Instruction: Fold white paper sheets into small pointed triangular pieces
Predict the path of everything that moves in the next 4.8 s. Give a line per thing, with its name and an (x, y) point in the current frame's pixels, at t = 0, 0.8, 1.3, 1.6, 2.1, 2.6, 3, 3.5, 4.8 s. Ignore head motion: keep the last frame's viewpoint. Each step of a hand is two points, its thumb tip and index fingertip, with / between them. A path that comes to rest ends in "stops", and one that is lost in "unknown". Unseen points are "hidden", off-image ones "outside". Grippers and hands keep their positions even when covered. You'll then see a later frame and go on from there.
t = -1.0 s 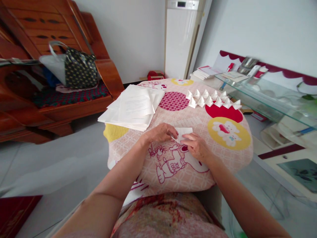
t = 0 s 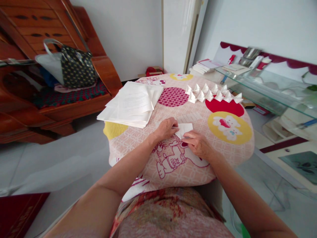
left hand: (176, 128)/(177, 129) (176, 129)/(177, 129) (176, 128)/(176, 129) (176, 128)/(176, 129) (176, 131)/(180, 123) (167, 128)/(177, 123) (171, 129)/(179, 121) (171, 129)/(178, 122) (176, 140)/(181, 140)
right hand: (188, 141)/(182, 145) (187, 141)/(179, 142) (186, 142)/(178, 143) (186, 141)/(178, 143) (186, 141)/(180, 144) (186, 140)/(180, 144) (185, 139)/(178, 142) (184, 136)/(180, 141) (192, 133)/(189, 135)

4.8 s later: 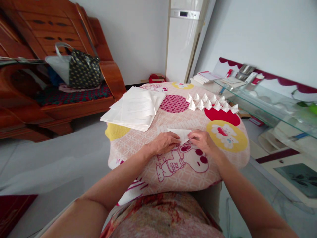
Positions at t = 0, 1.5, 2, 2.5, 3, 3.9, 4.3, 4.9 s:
right hand: (191, 139)/(188, 141) (183, 134)/(181, 137) (183, 134)/(182, 137) (183, 134)/(182, 137) (183, 133)/(182, 137) (187, 135)/(185, 138) (186, 137)/(185, 137) (193, 133)/(189, 134)

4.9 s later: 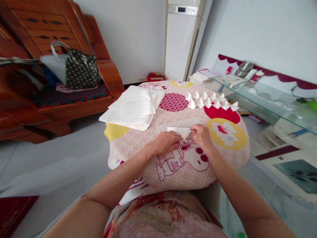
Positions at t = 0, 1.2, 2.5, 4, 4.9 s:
folded white paper: (182, 132) (185, 132) (180, 124) (180, 123) (178, 122)
left hand: (178, 144)/(183, 142) (180, 139)/(177, 141) (179, 135)/(181, 131) stops
right hand: (193, 131)/(189, 132) (189, 134)/(186, 128) (191, 122)/(185, 119) (188, 121)/(186, 124) (184, 122)/(181, 123)

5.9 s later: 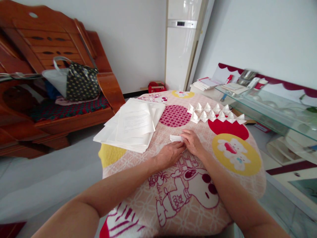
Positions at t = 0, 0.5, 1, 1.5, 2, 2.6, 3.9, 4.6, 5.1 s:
folded white paper: (177, 139) (177, 139) (178, 139) (179, 140) (179, 139) (183, 142) (182, 145) stops
left hand: (183, 153)/(186, 150) (183, 153)/(187, 150) (182, 153)/(186, 151) (180, 154)/(183, 155) (183, 155)/(187, 143) (182, 155)/(184, 146) (177, 146)/(181, 142) (173, 139)/(180, 131) (176, 139)/(179, 135)
right hand: (184, 138)/(178, 137) (184, 139)/(181, 140) (185, 140)/(181, 143) (185, 144)/(183, 149) (188, 147)/(186, 153) (192, 142)/(189, 144) (183, 142)/(184, 144) stops

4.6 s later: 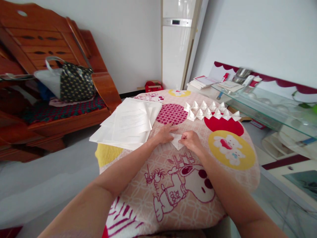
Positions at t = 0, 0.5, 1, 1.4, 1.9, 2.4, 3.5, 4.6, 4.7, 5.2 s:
folded white paper: (177, 141) (178, 141) (178, 140) (180, 133) (179, 140) (178, 140) (177, 139) (178, 139) stops
left hand: (170, 137)/(177, 129) (173, 137)/(176, 133) (173, 140)/(174, 138) (174, 133)/(171, 135) (169, 141)/(173, 142) (172, 147)/(172, 149) (172, 141)/(170, 143) (172, 142)/(170, 143) (172, 142)/(170, 143) (175, 144)/(180, 147)
right hand: (181, 141)/(181, 143) (181, 142)/(182, 143) (184, 141)/(186, 142) (188, 135)/(188, 128) (188, 143)/(184, 145) (186, 144)/(183, 149) (184, 140)/(184, 143) stops

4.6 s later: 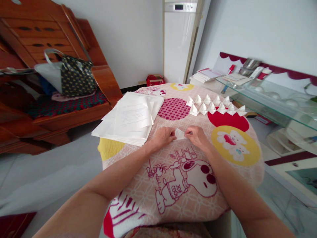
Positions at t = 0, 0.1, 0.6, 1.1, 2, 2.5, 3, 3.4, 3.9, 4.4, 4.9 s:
left hand: (174, 137)/(172, 138) (174, 137)/(172, 138) (177, 139)/(182, 143) (177, 140)/(183, 142) (178, 140)/(182, 142) (175, 142)/(175, 146) (164, 143)/(165, 148) (164, 127)/(169, 129) (180, 123)/(176, 127) unknown
right hand: (186, 135)/(186, 138) (186, 135)/(185, 137) (186, 135)/(186, 137) (187, 133)/(184, 135) (196, 132)/(192, 134) (187, 137)/(180, 139) (186, 137)/(181, 140) (180, 138)/(180, 141) (185, 132)/(185, 136) (182, 131)/(184, 136) (183, 130)/(184, 134)

